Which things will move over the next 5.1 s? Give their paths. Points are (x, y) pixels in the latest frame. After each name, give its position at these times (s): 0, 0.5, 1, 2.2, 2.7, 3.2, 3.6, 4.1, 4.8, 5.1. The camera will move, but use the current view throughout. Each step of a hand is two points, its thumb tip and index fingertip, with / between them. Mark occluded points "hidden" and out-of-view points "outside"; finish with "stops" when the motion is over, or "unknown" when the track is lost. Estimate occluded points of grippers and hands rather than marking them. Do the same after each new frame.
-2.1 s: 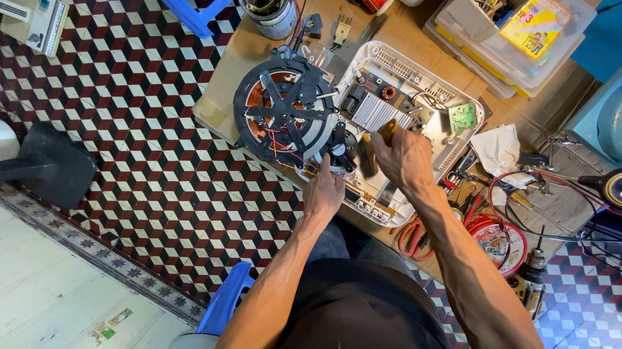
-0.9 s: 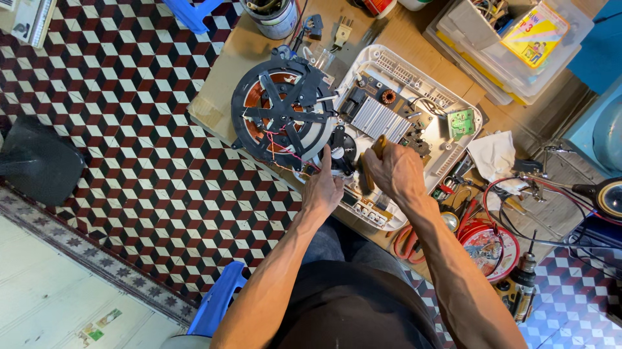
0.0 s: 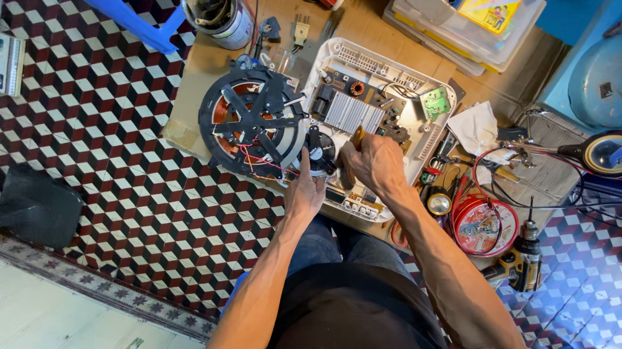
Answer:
paintbrush with orange handle: (354, 148) (350, 137) (356, 145) (360, 116) (327, 144) (358, 131) (370, 129) (342, 126) (348, 152) (366, 162)
left hand: (322, 179)/(299, 146) (319, 181)/(298, 152) (324, 178)/(292, 148) (323, 184)/(296, 160) (323, 186)/(297, 162) (325, 187)/(296, 161) (325, 187)/(296, 162) (323, 181)/(296, 160) (323, 179)/(294, 157) (323, 177)/(293, 154)
right hand: (347, 138)/(355, 147) (345, 131)/(353, 141) (362, 142)/(360, 143) (351, 124)/(357, 121) (337, 135)/(334, 135) (365, 128)/(364, 127) (378, 123)/(378, 127) (346, 126)/(350, 133) (348, 141)/(359, 156) (369, 149)/(377, 164)

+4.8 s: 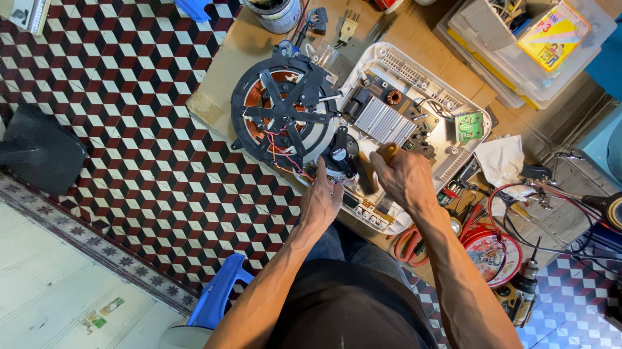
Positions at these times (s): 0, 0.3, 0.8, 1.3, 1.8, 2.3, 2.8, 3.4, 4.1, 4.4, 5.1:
paintbrush with orange handle: (375, 163) (390, 176) (388, 175) (370, 156) (369, 162) (370, 132) (430, 101) (379, 134) (367, 116) (387, 107) (399, 61)
left hand: (341, 183)/(315, 156) (342, 181)/(316, 153) (339, 182)/(316, 154) (337, 184)/(314, 155) (339, 182)/(317, 151) (340, 179)/(319, 151) stops
right hand: (378, 152)/(384, 168) (397, 164)/(400, 179) (399, 162)/(399, 178) (375, 151)/(378, 157) (380, 154)/(378, 160) (381, 125)/(381, 118) (425, 115)/(425, 101) (399, 124)/(392, 129) (355, 127)/(368, 119) (365, 127)/(376, 118) (391, 86)/(388, 74)

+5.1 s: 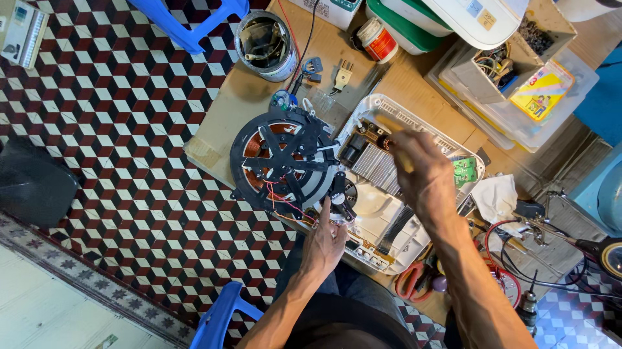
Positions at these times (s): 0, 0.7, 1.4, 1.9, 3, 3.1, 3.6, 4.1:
paintbrush with orange handle: (397, 130) (412, 159) (386, 242) (387, 239) (384, 236) (383, 234) stops
left hand: (344, 227)/(320, 199) (343, 226)/(318, 196) (351, 160)/(343, 136) (352, 170)/(341, 142) (352, 197)/(336, 157) (351, 199)/(336, 157) (355, 181)/(340, 143) (361, 168)/(350, 131)
right hand: (389, 153)/(386, 141) (406, 180)/(405, 165) (389, 258)/(392, 245) (388, 254)/(391, 241) (385, 249)/(388, 237) (385, 248)/(387, 237) stops

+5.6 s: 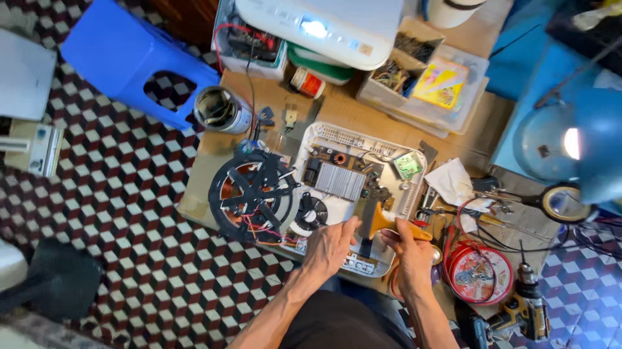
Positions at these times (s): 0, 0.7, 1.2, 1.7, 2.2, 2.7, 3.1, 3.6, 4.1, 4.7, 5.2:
paintbrush with orange handle: (387, 223) (425, 252) (399, 227) (402, 223) (405, 218) (398, 222) stops
black and gold headlamp: (434, 255) (434, 255) (434, 255) (434, 255) (434, 255) (434, 255) (450, 254) (472, 252) (449, 264) (401, 245) (341, 239)
magnifying glass on clip stand: (566, 203) (566, 203) (566, 203) (566, 203) (566, 203) (566, 203) (566, 203) (566, 203) (566, 203) (566, 203) (615, 219)
crumpled white tissue: (450, 181) (450, 181) (450, 181) (450, 181) (450, 181) (450, 181) (450, 181) (450, 181) (450, 181) (450, 181) (472, 195)
left hand: (349, 225)/(356, 223) (391, 246)/(405, 219) (383, 229)/(378, 223) (441, 177)/(429, 173) (438, 218)/(427, 205) (404, 237)/(396, 226) (409, 245)/(401, 232) (436, 251)/(428, 245) (448, 267)/(442, 256) (406, 253)/(396, 242) (354, 252)/(331, 242)
right hand: (401, 224)/(394, 222) (398, 283)/(417, 256) (524, 322)/(515, 307) outside (572, 272)/(567, 253) (510, 269)/(522, 256) (439, 263)/(441, 237) (471, 266)/(475, 246) (481, 297)/(494, 254) (570, 226)/(573, 214) (537, 213)/(526, 215)

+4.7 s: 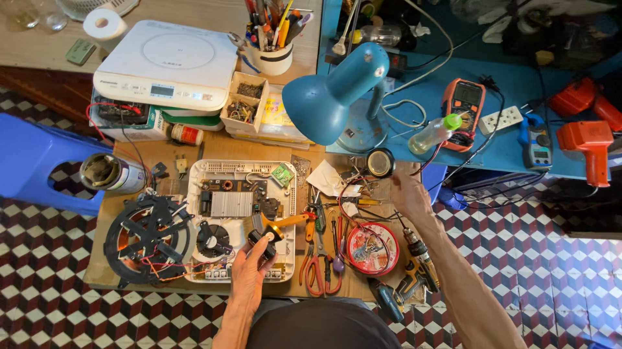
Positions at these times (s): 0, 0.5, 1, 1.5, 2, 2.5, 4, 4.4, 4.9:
black and gold headlamp: (265, 240) (219, 252) (177, 212) (187, 206) (193, 190) (265, 179) (166, 206) (190, 178) (164, 205)
magnifying glass on clip stand: (380, 163) (413, 168) (381, 163) (259, 176) (220, 189) (243, 202) (191, 183) (174, 219) (192, 196)
crumpled white tissue: (326, 178) (336, 189) (347, 256) (330, 239) (324, 233) (320, 226) stops
left hand: (262, 242)/(263, 240) (218, 256)/(205, 258) (172, 210)/(150, 200) (171, 209)/(161, 190) (176, 187)/(170, 181) (235, 169)/(247, 168) (151, 199)/(139, 187) (150, 174)/(167, 169) (150, 198)/(137, 185)
right hand: (393, 184)/(394, 176) (374, 184)/(373, 189) (374, 203)/(371, 197) (280, 211)/(281, 202) (244, 221)/(246, 216) (259, 229)/(261, 220) (210, 214)/(215, 209) (193, 243)/(205, 228) (210, 222)/(216, 225)

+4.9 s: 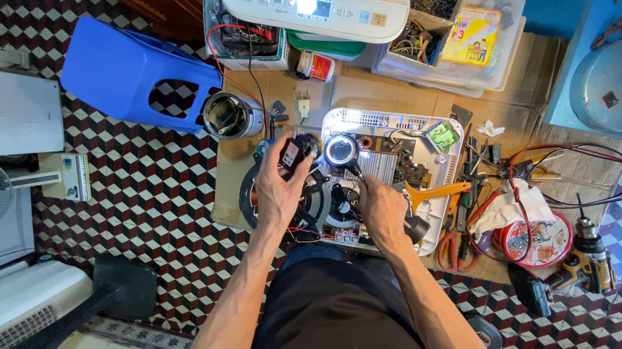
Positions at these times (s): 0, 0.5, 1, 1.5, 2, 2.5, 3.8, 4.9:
black and gold headlamp: (298, 151) (295, 151) (350, 148) (350, 149) (330, 142) (308, 124) (300, 150) (292, 148)
magnifying glass on clip stand: (341, 150) (337, 167) (337, 197) (355, 203) (337, 191) (335, 162) (337, 156) (336, 152)
left hand: (307, 160)/(287, 137) (301, 155)/(283, 142) (347, 157)/(336, 139) (348, 158)/(338, 142) (319, 154)/(317, 134) (303, 137)/(294, 117) (309, 156)/(292, 139) (303, 153)/(282, 134)
right hand: (361, 183)/(365, 186) (361, 202)/(364, 194) (340, 233)/(348, 255) (360, 263)/(354, 243) (353, 232)/(347, 220) (360, 211)/(349, 203) (359, 206)/(356, 191) (357, 200)/(353, 188)

